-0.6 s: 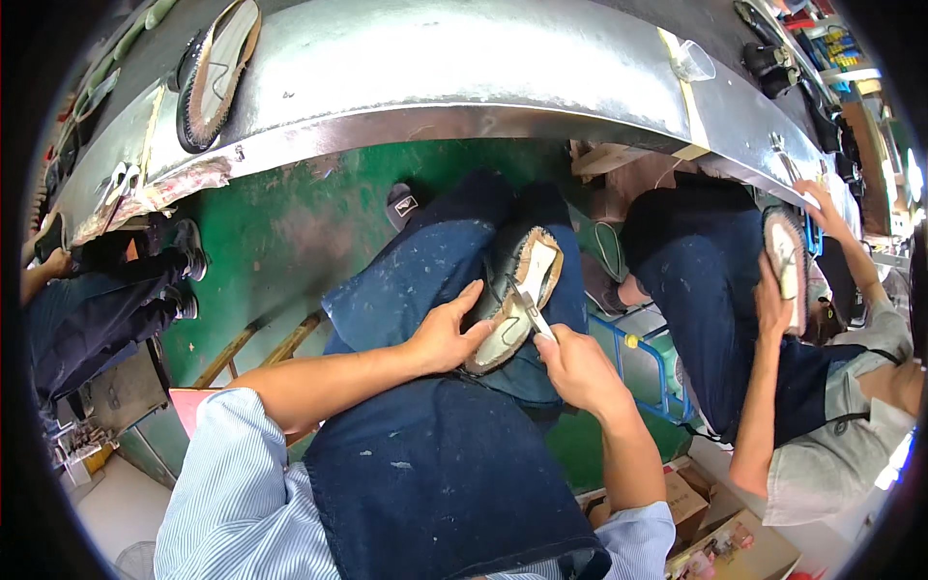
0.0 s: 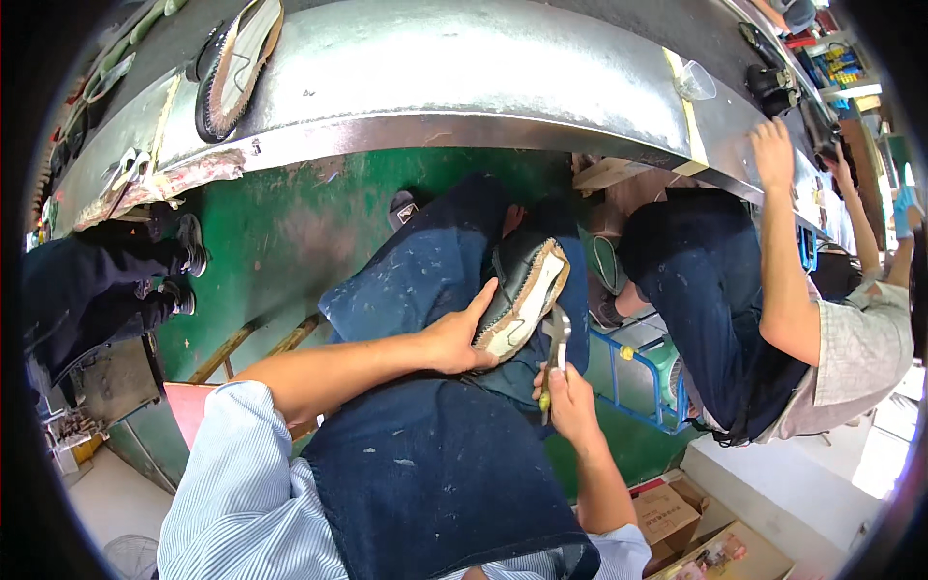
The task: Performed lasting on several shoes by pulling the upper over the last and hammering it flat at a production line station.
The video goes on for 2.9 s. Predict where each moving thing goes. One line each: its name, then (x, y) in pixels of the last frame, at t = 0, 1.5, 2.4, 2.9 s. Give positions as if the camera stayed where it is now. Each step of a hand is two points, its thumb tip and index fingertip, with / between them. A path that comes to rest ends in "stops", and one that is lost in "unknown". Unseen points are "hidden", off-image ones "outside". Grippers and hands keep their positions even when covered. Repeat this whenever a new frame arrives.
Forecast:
left hand: (494, 365)/(487, 293) (448, 298)/(467, 264) (447, 292)/(465, 258) (457, 286)/(473, 250)
right hand: (545, 374)/(539, 378) (507, 367)/(510, 355) (519, 350)/(520, 335) (506, 350)/(514, 321)

